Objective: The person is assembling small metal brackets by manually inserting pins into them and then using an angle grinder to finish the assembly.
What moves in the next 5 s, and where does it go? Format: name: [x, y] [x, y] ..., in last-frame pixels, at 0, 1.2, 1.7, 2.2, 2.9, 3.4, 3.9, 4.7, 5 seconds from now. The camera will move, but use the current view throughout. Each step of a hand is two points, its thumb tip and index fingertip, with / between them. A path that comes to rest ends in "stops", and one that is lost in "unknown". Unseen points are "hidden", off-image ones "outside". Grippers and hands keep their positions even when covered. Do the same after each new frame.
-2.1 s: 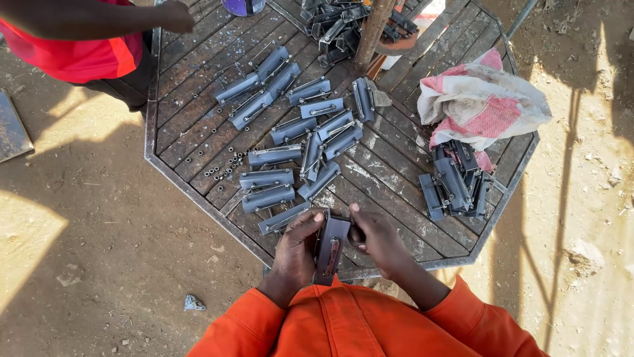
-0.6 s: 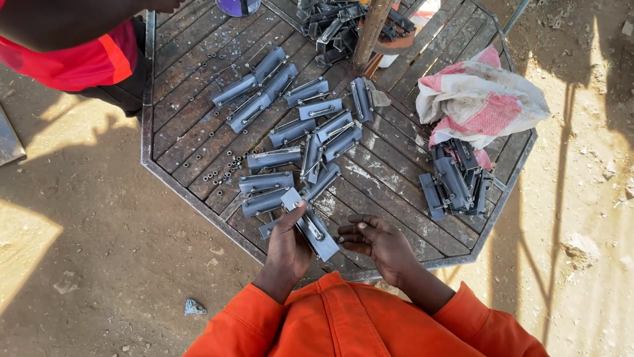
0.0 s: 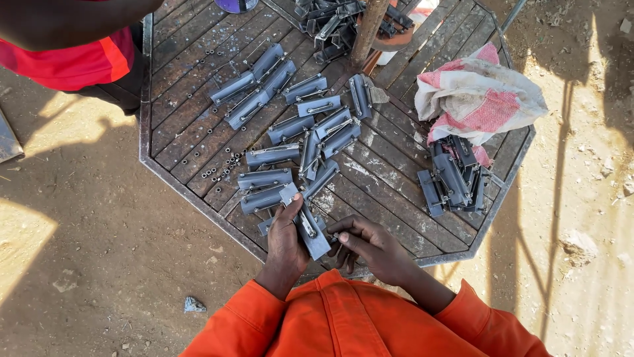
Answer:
grey metal angle bracket with bolts: [306, 222] [314, 224] [317, 228] [323, 232] [332, 231] [359, 218] [418, 157] [440, 156] [440, 156]
grey metal angle bracket with bolts: hidden hidden hidden hidden [289, 243] [289, 243] [289, 243] [302, 234] [304, 234]
small steel nut: [336, 236] hidden hidden hidden [365, 254] hidden hidden hidden hidden
left hand: [301, 197]/[294, 201] [316, 196]/[297, 186] [317, 200]/[303, 192] [323, 207]/[314, 197] [334, 206]/[326, 200] [367, 194]/[334, 189] [397, 205]/[398, 198] [311, 245]/[298, 231] [303, 244]/[297, 231]
right hand: [342, 238]/[328, 235] [339, 236]/[339, 258] [344, 245]/[341, 257] [352, 240]/[358, 272] [361, 255]/[360, 252] [370, 255]/[375, 215] [424, 166]/[429, 147] [360, 206]/[365, 196] [351, 221]/[353, 215]

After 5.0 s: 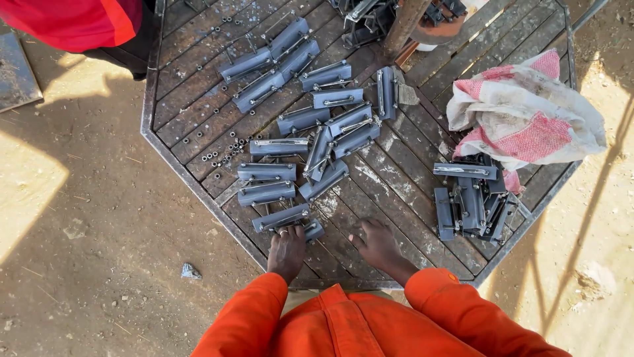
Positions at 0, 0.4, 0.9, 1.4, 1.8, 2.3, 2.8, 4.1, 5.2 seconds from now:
grey metal angle bracket with bolts: [303, 234] [296, 240] [221, 256] [205, 284] [191, 271] [191, 285] [184, 291] [185, 290] [212, 243]
handful of small steel nuts: [211, 157] [211, 157] [211, 157] [211, 161] [211, 165] [213, 167] [216, 165] [221, 168] [269, 199]
left hand: [298, 247]/[295, 233] [308, 257]/[294, 234] [213, 246]/[221, 250] [189, 269]/[199, 272] [170, 256]/[187, 258] [170, 271]/[186, 271] [163, 278]/[180, 277] [163, 275]/[178, 275] [187, 224]/[208, 224]
right hand: [353, 233]/[356, 226] [336, 215]/[337, 211] [215, 169]/[216, 153] [190, 149]/[188, 147] [192, 171]/[202, 166] [200, 169]/[205, 168] [197, 164]/[210, 169] [201, 167]/[218, 173] [254, 189]/[246, 183]

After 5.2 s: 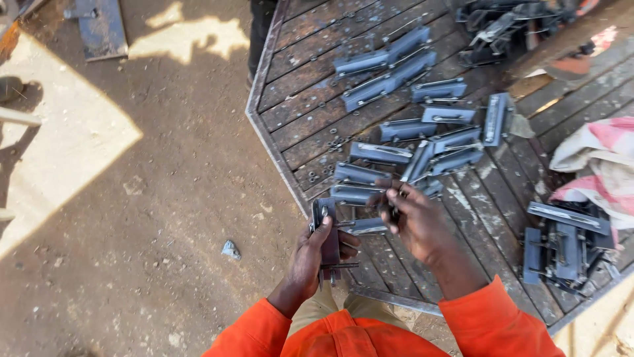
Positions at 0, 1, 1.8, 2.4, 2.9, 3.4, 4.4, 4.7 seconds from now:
grey metal angle bracket with bolts: [327, 238] [427, 269] [423, 283] [421, 281] [447, 289] [442, 273] [456, 271] [451, 271]
handful of small steel nuts: [393, 206] [510, 281] [447, 304] [482, 296] [503, 301] hidden hidden hidden
left hand: [328, 217]/[341, 221] [427, 233]/[431, 238] [427, 260]/[429, 263] [439, 266]/[433, 262] [471, 275]/[464, 268] [465, 265]/[457, 251] [483, 262]/[478, 247] [476, 262]/[467, 236]
right hand: [389, 195]/[377, 185] [516, 265]/[500, 260] [431, 306]/[439, 307] [455, 295]/[461, 277] [476, 290]/[480, 278] [484, 267]/[469, 285] [496, 254]/[478, 289] [493, 275]/[480, 278]

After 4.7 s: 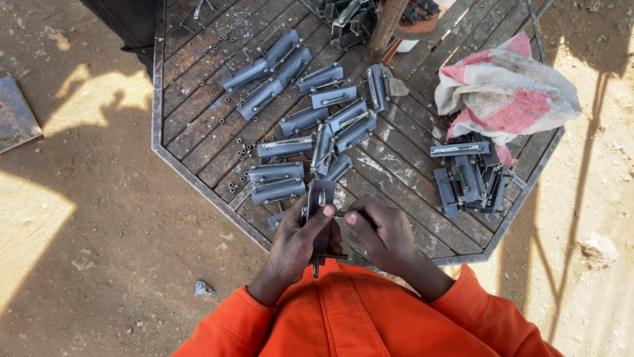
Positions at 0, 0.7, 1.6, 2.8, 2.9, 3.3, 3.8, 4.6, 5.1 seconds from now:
grey metal angle bracket with bolts: [320, 223] [325, 220] [330, 234] [313, 238] [312, 238] [309, 236] [308, 234] [314, 225] [317, 223]
handful of small steel nuts: hidden [375, 218] hidden [359, 241] [354, 240] [361, 246] [360, 246] [365, 243] [368, 241]
left hand: [329, 207]/[331, 190] [336, 200]/[344, 203] [339, 215]/[346, 218] [300, 207]/[321, 218] [300, 209]/[320, 219] [294, 206]/[315, 217] [296, 202]/[315, 213] [315, 201]/[319, 195] [317, 198]/[324, 193]
right hand: [350, 214]/[348, 221] [350, 215]/[355, 207] [359, 204]/[359, 245] [365, 234]/[344, 227] [360, 241]/[341, 228] [354, 249]/[336, 238] [352, 244]/[333, 237] [353, 240]/[348, 249] [355, 222]/[352, 256]

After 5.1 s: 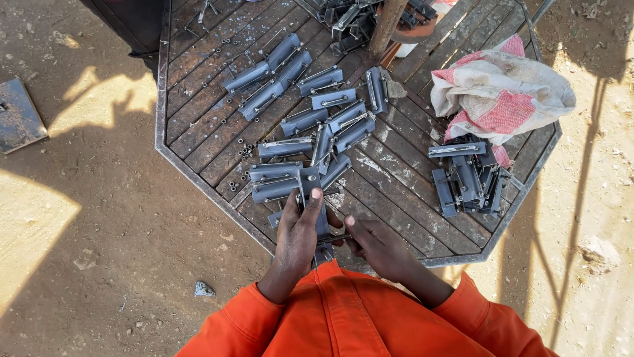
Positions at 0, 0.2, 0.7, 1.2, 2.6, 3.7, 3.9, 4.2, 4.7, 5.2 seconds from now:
grey metal angle bracket with bolts: [315, 214] [312, 211] [314, 209] [318, 211] [328, 223] [330, 234] [329, 234] [330, 235] [330, 239] [329, 241]
handful of small steel nuts: [365, 233] [366, 233] hidden hidden [364, 201] hidden hidden hidden [372, 212] hidden
left hand: [315, 189]/[322, 186] [310, 189]/[320, 186] [305, 187]/[313, 181] [315, 189]/[327, 183] [316, 197]/[324, 201] [320, 201]/[322, 200] [320, 201]/[323, 199] [318, 200]/[323, 198] [317, 204]/[321, 203] [320, 207]/[324, 208]
right hand: [352, 215]/[349, 247] [345, 233]/[346, 225] [349, 216]/[357, 249] [351, 201]/[357, 253] [367, 204]/[355, 191] [358, 193]/[347, 207] [354, 193]/[359, 217] [361, 193]/[350, 213] [360, 214]/[354, 205] [365, 203]/[355, 226]

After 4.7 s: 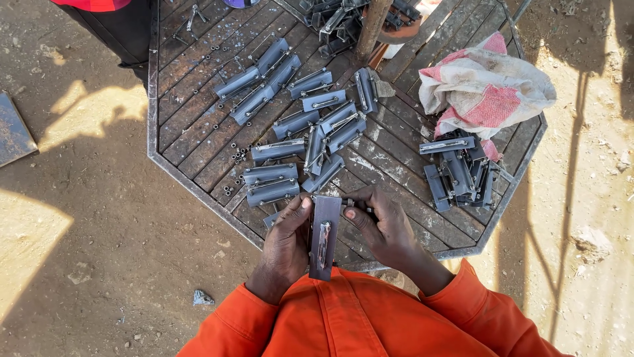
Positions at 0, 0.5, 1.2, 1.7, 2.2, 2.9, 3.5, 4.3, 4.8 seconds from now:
grey metal angle bracket with bolts: [324, 237] [322, 239] [324, 242] [325, 242] [323, 242] [322, 242] [303, 229] [279, 217] [287, 211]
handful of small steel nuts: [363, 207] hidden hidden hidden hidden hidden [343, 221] [324, 225] [330, 234]
left hand: [310, 204]/[313, 202] [312, 205]/[316, 206] [314, 208]/[317, 208] [314, 208]/[317, 207] [314, 208]/[316, 210] [313, 210]/[317, 213] [279, 191]/[297, 189] [275, 192]/[276, 204] [284, 190]/[282, 197]
right hand: [351, 210]/[345, 201] [356, 199]/[347, 223] [359, 186]/[354, 232] [350, 203]/[346, 221] [347, 196]/[357, 225] [346, 199]/[351, 228] [342, 225]/[333, 212] [325, 231]/[313, 220] [310, 234]/[306, 236]

